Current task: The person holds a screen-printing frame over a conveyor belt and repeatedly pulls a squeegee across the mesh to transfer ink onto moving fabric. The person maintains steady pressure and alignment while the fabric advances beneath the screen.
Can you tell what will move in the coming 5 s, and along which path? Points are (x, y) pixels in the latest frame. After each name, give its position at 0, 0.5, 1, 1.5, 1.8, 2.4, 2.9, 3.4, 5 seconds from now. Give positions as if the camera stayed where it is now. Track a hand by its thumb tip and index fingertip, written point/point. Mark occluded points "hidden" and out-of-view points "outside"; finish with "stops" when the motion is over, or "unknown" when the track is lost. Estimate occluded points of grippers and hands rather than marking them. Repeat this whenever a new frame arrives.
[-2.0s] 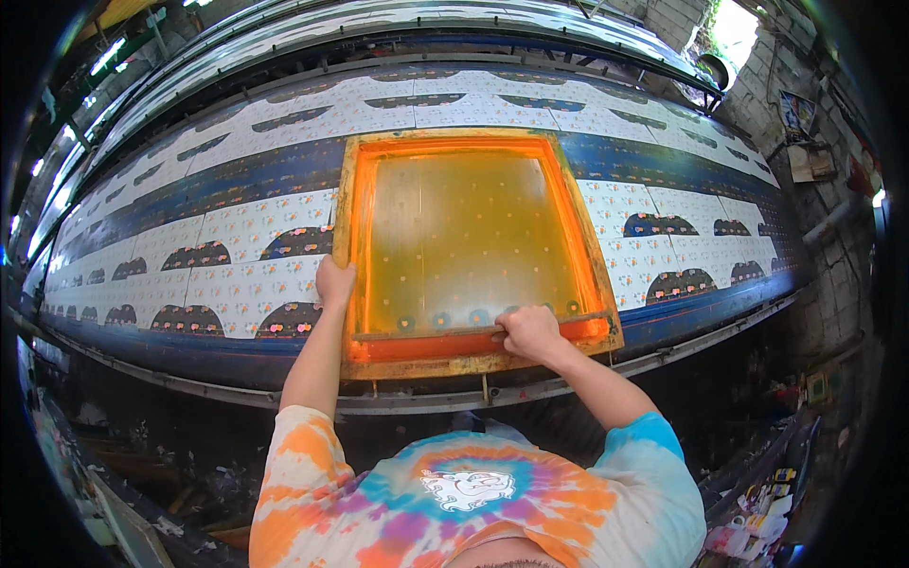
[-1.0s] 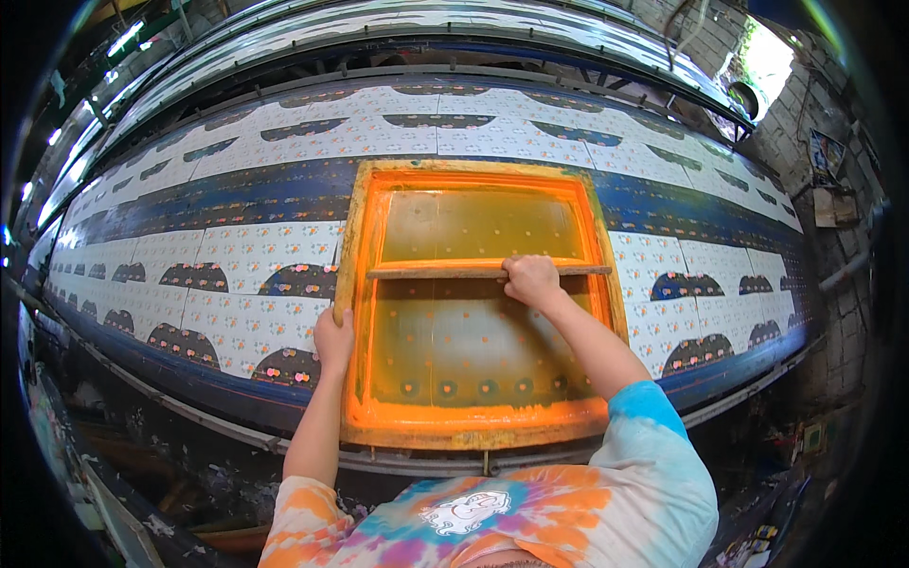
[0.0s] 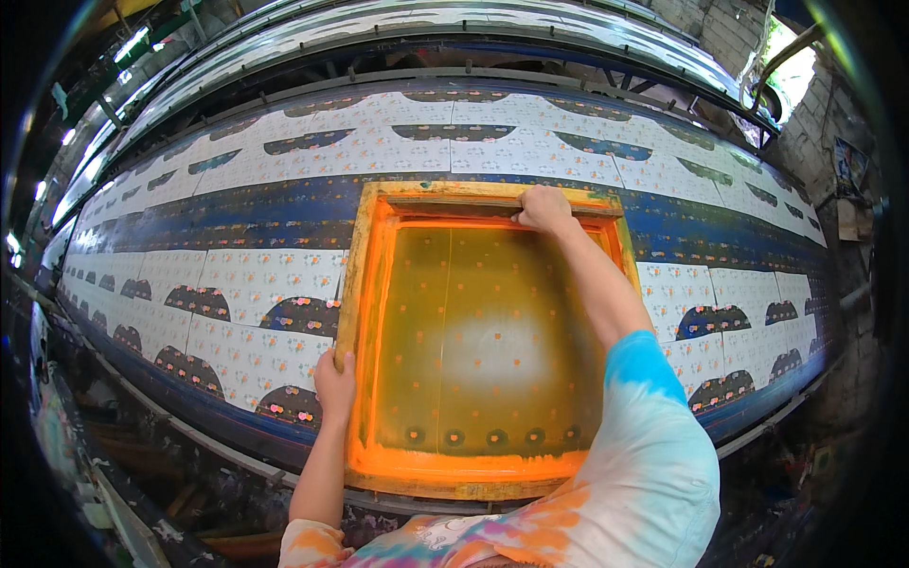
wooden screen-printing frame with orange mesh: (490, 334) (497, 337) (497, 345) (502, 346) (504, 340) (505, 339) (603, 320) (714, 319) (758, 319)
long wooden squeegee: (503, 207) (508, 352) (493, 466) stops
left hand: (349, 356)/(337, 355) (345, 346)/(342, 348) (355, 343)/(347, 345) (358, 349)/(340, 343) (356, 349)/(340, 346) (347, 348)/(332, 341) (427, 329)/(406, 323) (602, 346)/(584, 343) (705, 342)/(694, 342)
right hand: (515, 223)/(527, 213) (523, 367)/(533, 360) (507, 486)/(522, 471) (621, 403)/(638, 388) (626, 386)/(639, 383) (625, 387)/(637, 388) (702, 358)/(709, 364) (766, 346)/(769, 348) (786, 342)/(788, 347)

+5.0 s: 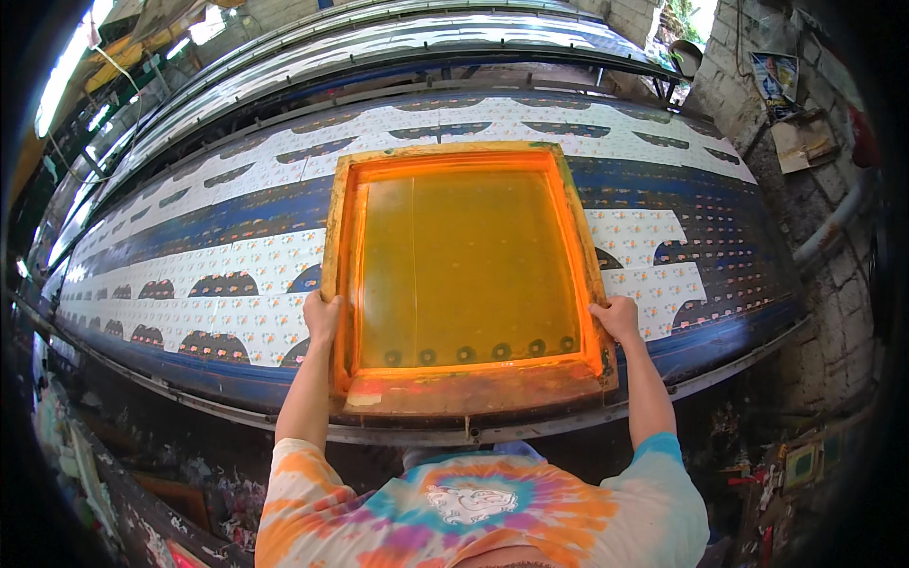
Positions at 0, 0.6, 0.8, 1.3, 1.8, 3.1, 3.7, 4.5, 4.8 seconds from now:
long wooden squeegee: (472, 390) (472, 390) (472, 390) (491, 361) (492, 339) (475, 202) (490, 308) (481, 393) (481, 393)
right hand: (589, 306)/(606, 314) (570, 314)/(588, 307) (497, 400)/(498, 371) (480, 377)/(488, 369) (484, 341)/(483, 333) (460, 194)/(471, 185) (481, 305)/(486, 302) (533, 334)/(542, 325) (587, 307)/(599, 310)

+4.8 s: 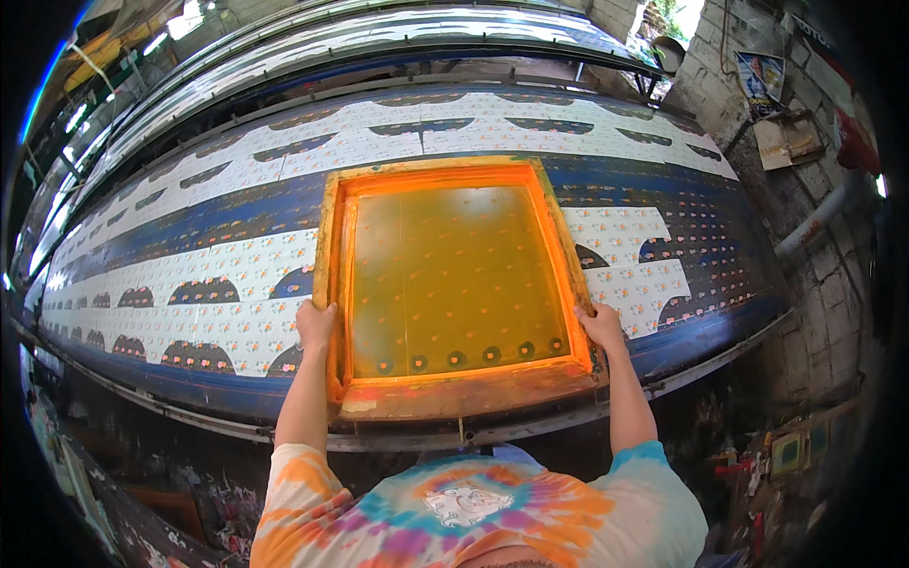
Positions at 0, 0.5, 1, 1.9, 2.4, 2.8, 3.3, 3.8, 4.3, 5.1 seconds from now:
wooden screen-printing frame with orange mesh: (450, 280) (453, 278) (514, 264) (644, 247) (690, 244) (700, 249) (702, 251) (689, 257) stops
long wooden squeegee: (466, 393) (466, 393) (466, 393) (466, 393) (466, 393) (466, 393) (466, 393) (466, 393) (703, 311) (634, 265)
left hand: (334, 306)/(318, 309) (328, 306)/(315, 307) (358, 283)/(344, 284) (525, 261)/(508, 262) (616, 264)/(602, 262) (635, 273)/(624, 272) (641, 273)/(632, 274) stops
right hand: (577, 309)/(588, 311) (573, 316)/(588, 320) (628, 294)/(643, 303) (719, 280)/(729, 287) (742, 272)/(747, 278) (745, 279)/(751, 285) (745, 279)/(753, 286) (747, 300)/(745, 289) (734, 306)/(732, 304) (669, 245)/(662, 252)

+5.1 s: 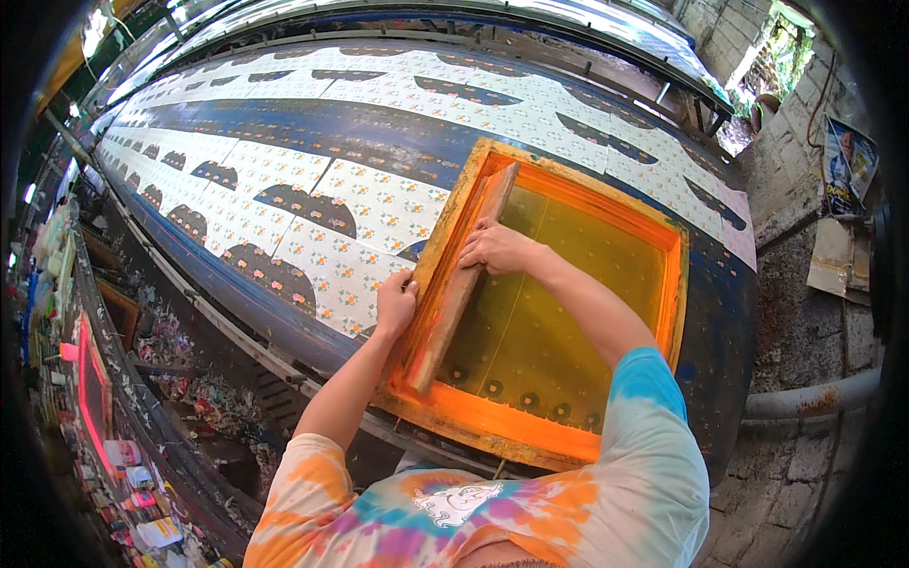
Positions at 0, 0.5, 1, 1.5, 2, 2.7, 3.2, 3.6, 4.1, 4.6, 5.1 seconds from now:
wooden screen-printing frame with orange mesh: (543, 301) (541, 298) (535, 301) (554, 302) (551, 305) (550, 312) (556, 313) (555, 315) (560, 312) (571, 309) (680, 360)
long wooden squeegee: (464, 275) (502, 302) (539, 300) (558, 353) (567, 320) (528, 397) (507, 425) (514, 429) stops
left hand: (414, 283)/(413, 272) (414, 285)/(412, 275) (414, 284)/(413, 274) (413, 279)/(414, 272) (414, 277)/(416, 270) (414, 275)/(415, 269) (424, 274)/(415, 271) (429, 281)/(411, 277) (424, 282)/(406, 277) (425, 267)/(408, 263) (547, 317)/(528, 307)
right hand: (486, 264)/(462, 266) (525, 292)/(504, 290) (573, 291)/(554, 287) (589, 374)/(584, 364) (586, 342)/(581, 329) (541, 422)/(539, 407) (536, 458)/(535, 435) (654, 414)/(663, 411) (646, 408)/(649, 416) (657, 408)/(663, 420) (729, 435)/(732, 451)

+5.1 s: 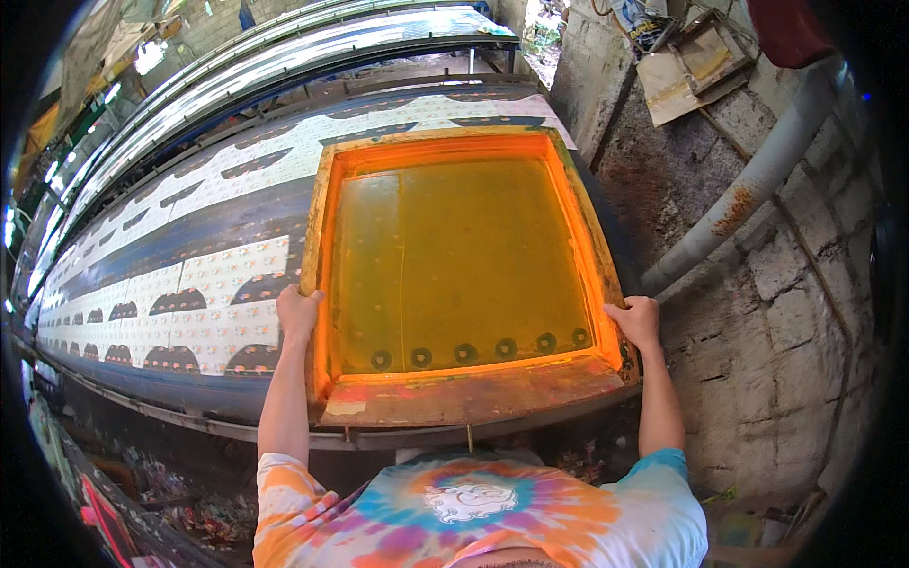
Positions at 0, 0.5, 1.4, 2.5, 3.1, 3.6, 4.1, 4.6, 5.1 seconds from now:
wooden screen-printing frame with orange mesh: (457, 266) (538, 264) (570, 240) (513, 153) (500, 75) (474, 53) (449, 43) (444, 52) (415, 62)
left hand: (318, 294)/(305, 294) (398, 315)/(379, 320) (514, 354)/(496, 369) (506, 257)/(501, 269) (481, 126)/(475, 132) (461, 93)/(457, 99) (464, 77)/(462, 81) (492, 80)/(496, 85) (482, 91)/(488, 96)
right hand: (606, 305)/(627, 319) (661, 280)/(676, 287) (640, 201)/(642, 195) (558, 116)/(559, 112) (544, 63)/(548, 62) (515, 43)/(518, 42) (471, 29)/(473, 27) (436, 34)/(434, 33) (390, 44)/(385, 45)

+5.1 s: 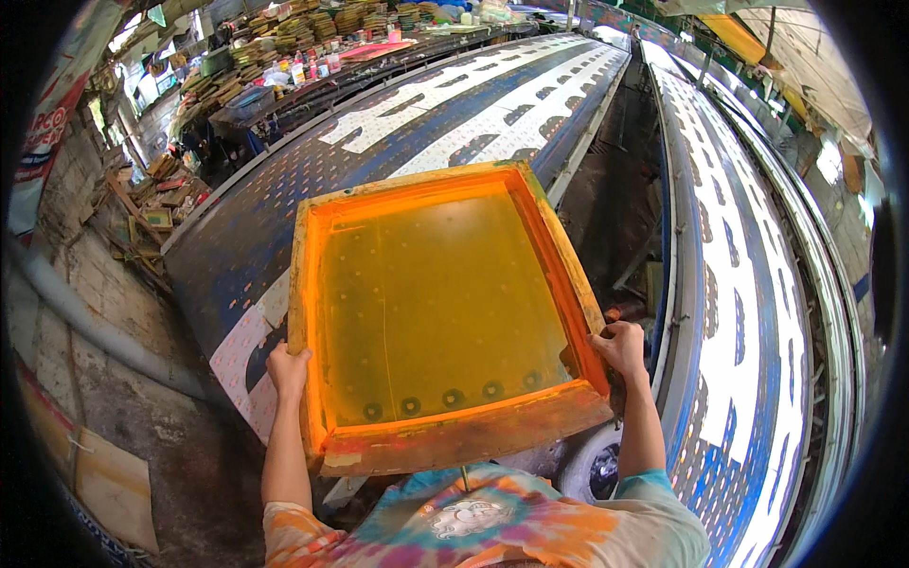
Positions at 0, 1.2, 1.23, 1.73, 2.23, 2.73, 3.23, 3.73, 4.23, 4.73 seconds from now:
wooden screen-printing frame with orange mesh: (439, 307) (399, 199) (400, 201) (404, 205) (414, 202) (418, 204) (415, 219) stops
long wooden squeegee: (469, 433) (469, 433) (469, 433) (469, 433) (469, 433) (469, 433) (469, 433) (473, 247) (482, 253) (403, 202)
left hand: (308, 351)/(298, 352) (339, 282)/(330, 288) (340, 283)/(332, 288) (349, 286)/(340, 293) (362, 279)/(353, 284) (367, 277)/(358, 284) (367, 281)/(355, 290) stops
right hand: (594, 339)/(607, 336) (489, 173)/(496, 172) (489, 175)/(497, 173) (492, 178)/(500, 176) (498, 173)/(505, 172) (499, 176)/(507, 173) (499, 201)/(489, 191) (488, 226)/(482, 222) (500, 233)/(491, 227) (418, 193)/(413, 189)

